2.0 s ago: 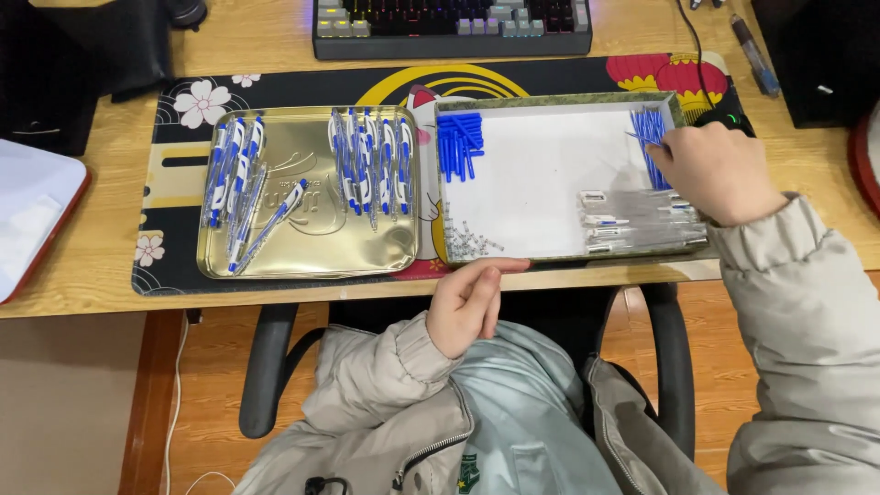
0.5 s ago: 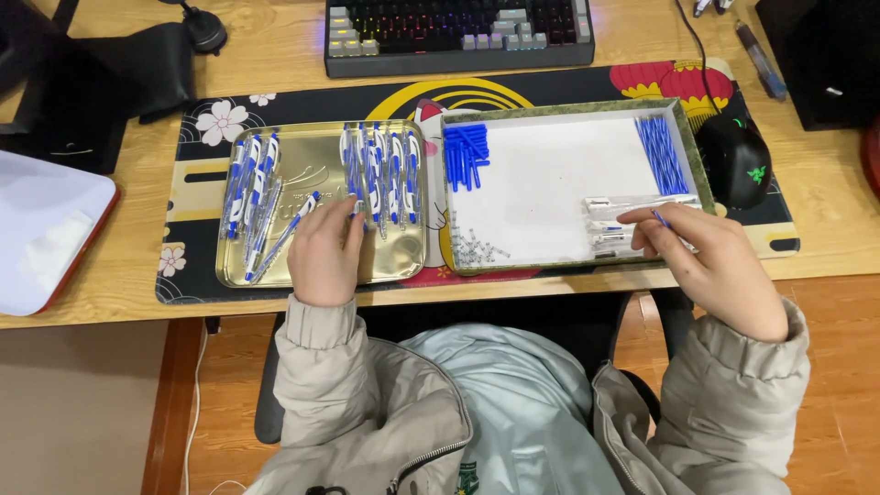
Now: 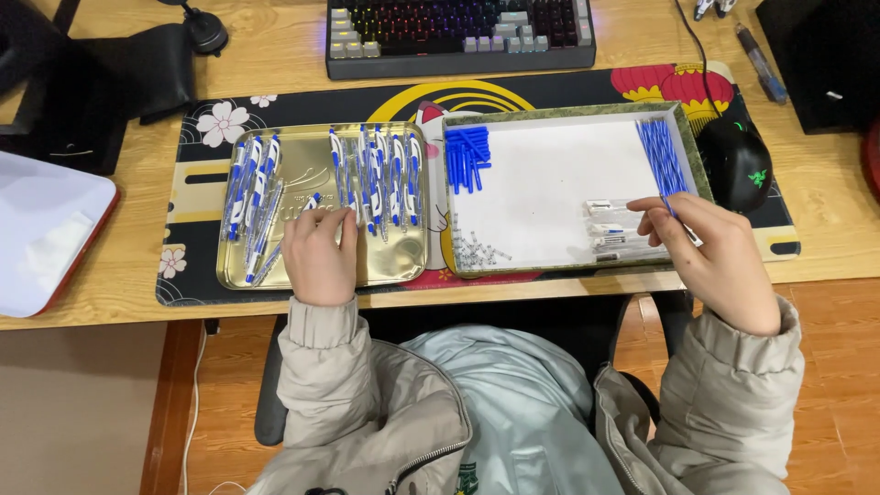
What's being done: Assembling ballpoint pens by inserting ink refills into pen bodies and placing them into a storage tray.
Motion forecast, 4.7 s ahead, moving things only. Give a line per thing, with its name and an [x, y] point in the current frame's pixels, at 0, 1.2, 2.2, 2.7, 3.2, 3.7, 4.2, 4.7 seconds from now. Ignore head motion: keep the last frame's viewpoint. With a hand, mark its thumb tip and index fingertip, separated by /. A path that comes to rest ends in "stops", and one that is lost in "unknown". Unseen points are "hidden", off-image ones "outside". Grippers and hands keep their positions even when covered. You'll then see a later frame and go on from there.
thin blue rod used as a tool: [674, 213] [637, 267] [604, 272] [581, 312] [569, 321] [566, 305] [556, 285] [609, 259]
clear pen body with white clip: [340, 176] [564, 260] [495, 273] [491, 281] [491, 285] [494, 286] [500, 309] [507, 298]
blue pen plunger: hidden [633, 242] [516, 257] [476, 248] [468, 242] [463, 269] [493, 323] [511, 295]
left hand: [351, 216]/[349, 210] [476, 285]/[481, 282] [501, 279]/[502, 261] [499, 280]/[500, 267] [491, 281]/[488, 269] [495, 289]/[479, 271] [519, 310]/[505, 295] [522, 311]/[509, 289]
right hand: [658, 207]/[650, 240] [593, 264]/[579, 246] [572, 260]/[543, 252] [539, 291]/[514, 281] [527, 303]/[502, 287] [524, 289]/[503, 286] [528, 291]/[519, 301] [572, 254]/[534, 262]

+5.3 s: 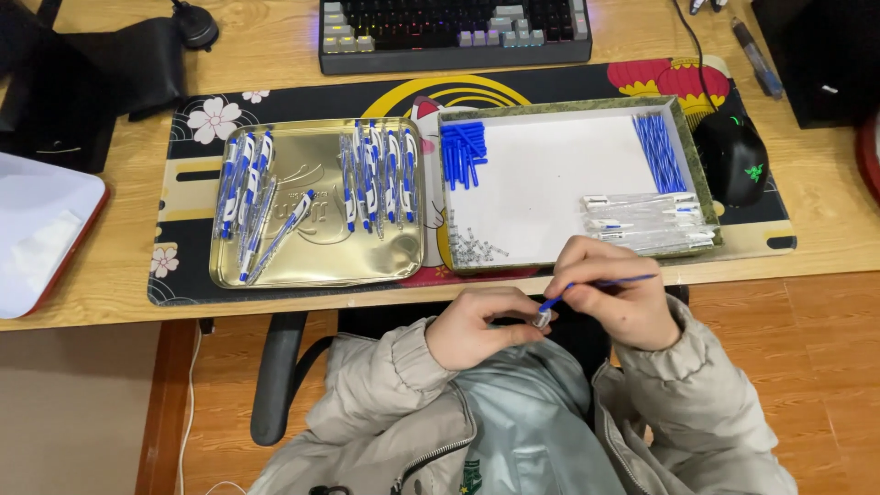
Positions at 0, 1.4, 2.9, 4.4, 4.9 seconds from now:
thin blue rod used as a tool: [608, 282] [453, 150] [758, 190] [669, 196] [665, 198]
clear pen body with white clip: [542, 319] [555, 329] [662, 182] [659, 209] [645, 207]
blue pen plunger: [549, 304] [460, 161] hidden hidden hidden
blue ink refill: hidden hidden [547, 265] [437, 229] [441, 227]
left hand: [545, 337]/[547, 321] [548, 341]/[567, 312] [527, 298]/[535, 294] [458, 257]/[470, 258] [462, 258]/[476, 255]
right hand: [558, 289]/[548, 294] [459, 174]/[454, 150] [644, 189]/[643, 179] [663, 220]/[666, 214] [657, 219]/[655, 213]

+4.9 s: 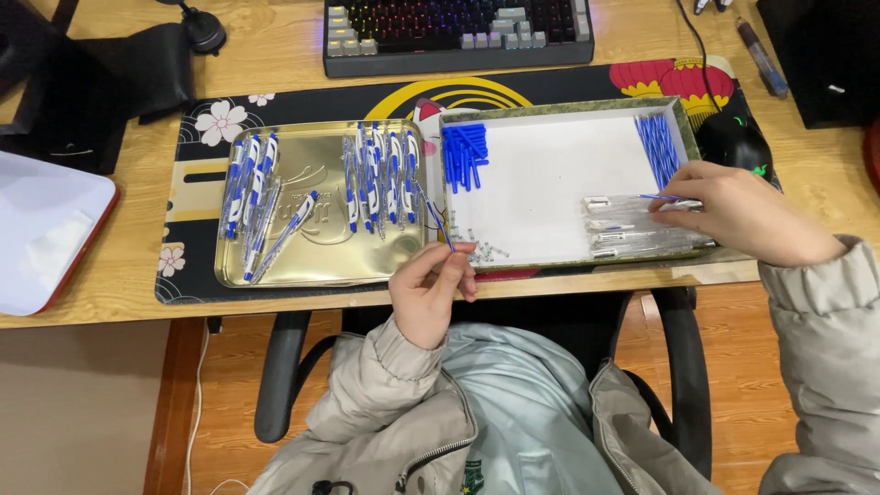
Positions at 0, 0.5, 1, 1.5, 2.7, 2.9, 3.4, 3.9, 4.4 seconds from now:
thin blue rod used as a tool: [665, 197] [668, 196] [656, 247] [522, 204] [555, 255] [607, 178] [658, 147] [724, 100] [752, 120]
blue ink refill: [440, 226] [459, 223] [548, 258] [591, 376] [526, 234] [594, 151] [662, 155] hidden hidden
small metal spring: [430, 208] [452, 194] [566, 235] hidden hidden hidden hidden hidden hidden
left hand: [461, 256]/[475, 253] [475, 257]/[487, 255] [525, 293]/[536, 291] [548, 365]/[562, 360] [517, 291]/[531, 286] [531, 310]/[550, 314] [534, 315]/[552, 318] [443, 249]/[458, 242] [382, 221]/[376, 199]
right hand: [658, 218]/[656, 212] [659, 220]/[656, 208] [614, 251]/[577, 217] [508, 223]/[502, 218] [523, 257]/[516, 259] [605, 181]/[605, 178] [670, 148]/[693, 160] [719, 110]/[743, 141] [753, 127]/[754, 117]

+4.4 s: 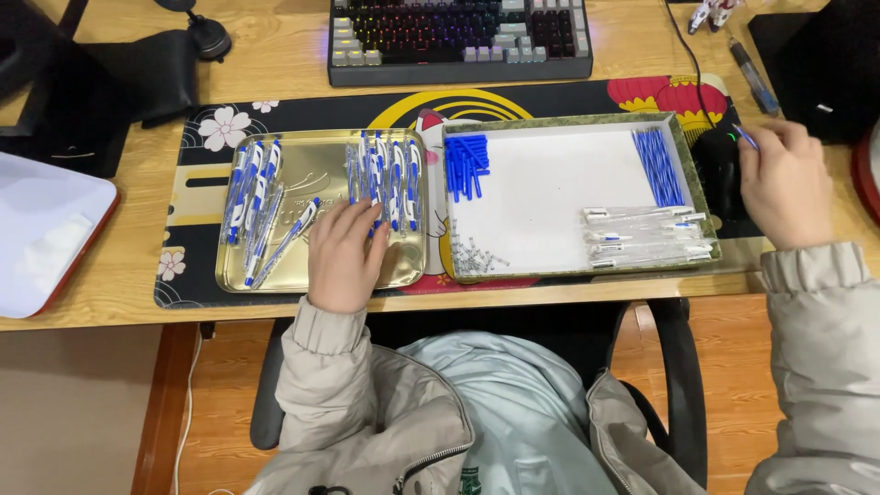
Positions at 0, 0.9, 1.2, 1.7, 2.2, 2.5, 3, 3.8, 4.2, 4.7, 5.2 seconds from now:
thin blue rod used as a tool: [745, 136] [721, 151] [722, 152] [744, 144] [725, 151] [734, 147] [732, 195] [542, 311] [549, 293] [607, 275] [558, 213]
clear pen body with white clip: [352, 182] [341, 197] [340, 201] [323, 207] [293, 257] [289, 248] [353, 241] [478, 272] [493, 311] [504, 294] [528, 309]
blue pen plunger: hidden hidden hidden [273, 249] [237, 225] [266, 226] [324, 202] [445, 251] [488, 318] [504, 294] [536, 298]
left hand: [385, 228]/[379, 207] [348, 226]/[341, 202] [334, 226]/[325, 197] [306, 226]/[264, 198] [257, 239]/[279, 206] [293, 244]/[286, 228] [345, 233]/[359, 214] [471, 273]/[465, 260] [511, 321]/[506, 298] [512, 306]/[507, 287] [534, 327]/[530, 306]
right hand: [746, 144]/[747, 134] [723, 155]/[731, 130] [722, 157]/[730, 132] [739, 146]/[745, 123] [724, 154]/[735, 128] [731, 151]/[738, 127] [721, 171]/[695, 163] [516, 293]/[496, 281] [534, 295]/[515, 302] [580, 269]/[541, 265] [536, 290]/[527, 288]

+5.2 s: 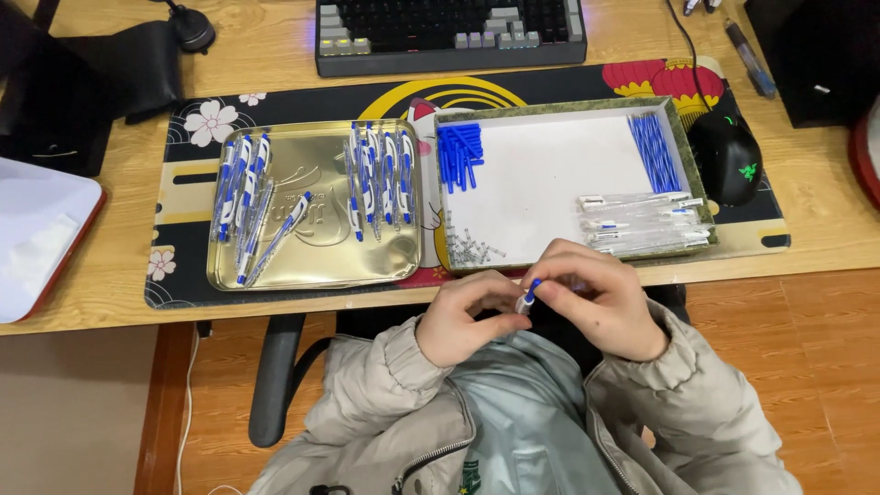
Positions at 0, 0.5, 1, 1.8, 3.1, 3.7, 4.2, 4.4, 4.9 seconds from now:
thin blue rod used as a tool: [553, 204] [508, 150] [440, 149] [492, 142] [642, 202] [667, 129] [627, 136] [618, 140] [608, 143]
clear pen body with white clip: [524, 304] [540, 317] [543, 323] [519, 311] [601, 201] [618, 123] [577, 140] [571, 142] [566, 131]
blue pen plunger: [532, 290] [496, 156] [452, 153] hidden hidden hidden hidden hidden hidden
blue ink refill: hidden hidden hidden hidden [537, 276] [545, 270] [561, 315] stops
small metal spring: hidden hidden hidden hidden hidden [558, 249] [583, 307] [587, 305] [590, 312]
left hand: [531, 320]/[527, 299] [543, 336]/[549, 311] [543, 340]/[549, 316] [519, 313]/[534, 286] [525, 301]/[539, 297] [526, 304]/[542, 301] [536, 337]/[551, 327] stops
right hand: [532, 283]/[523, 281] [493, 168]/[485, 141] [456, 154]/[448, 147] [487, 143]/[474, 135] [587, 218]/[578, 207] [625, 131]/[612, 130] [589, 154]/[590, 153] [585, 159]/[584, 155] [585, 145]/[586, 154]

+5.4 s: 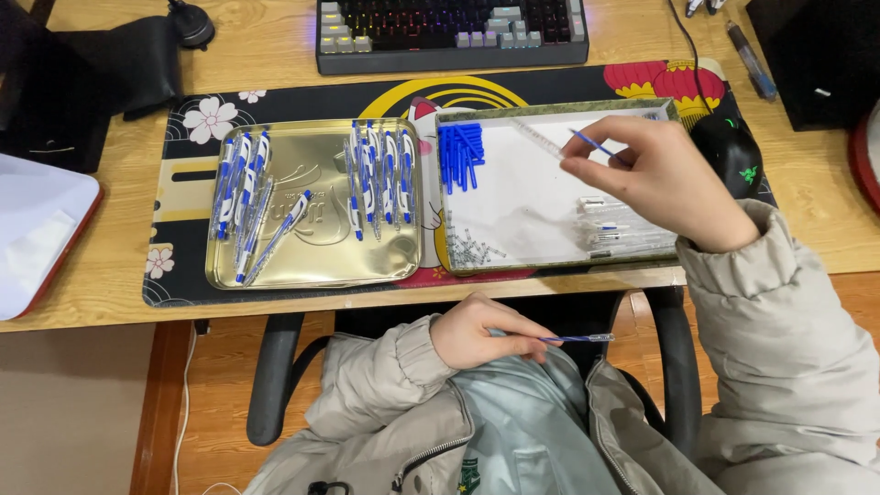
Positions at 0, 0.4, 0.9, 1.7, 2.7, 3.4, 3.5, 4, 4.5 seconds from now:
thin blue rod used as a tool: [591, 142] [660, 96] [674, 173] [674, 229] [479, 239] [459, 238] [459, 236] [512, 235] [608, 109]
clear pen body with white clip: [557, 151] [634, 100] [646, 204] [635, 202] stops
blue ink refill: [567, 338] [570, 345] [579, 343] [582, 318] [590, 376] [588, 368] [587, 365] [476, 227] [593, 122]
small metal spring: [600, 337] [607, 346] [616, 342] [610, 306] hidden hidden hidden hidden hidden
left hand: [540, 347]/[557, 338] [539, 353]/[557, 341] [542, 353]/[562, 342] [544, 339]/[559, 332] [543, 379]/[557, 374] [542, 369]/[556, 366] [544, 366]/[558, 364] [494, 275]/[513, 277] [528, 310]/[549, 316]
right hand: [568, 163]/[566, 166] [638, 110]/[649, 112] [651, 192]/[656, 185] [645, 238]/[619, 223] [471, 257]/[465, 245] [455, 261]/[451, 248] [455, 256]/[452, 245] [485, 236]/[471, 243] [590, 125]/[596, 96]

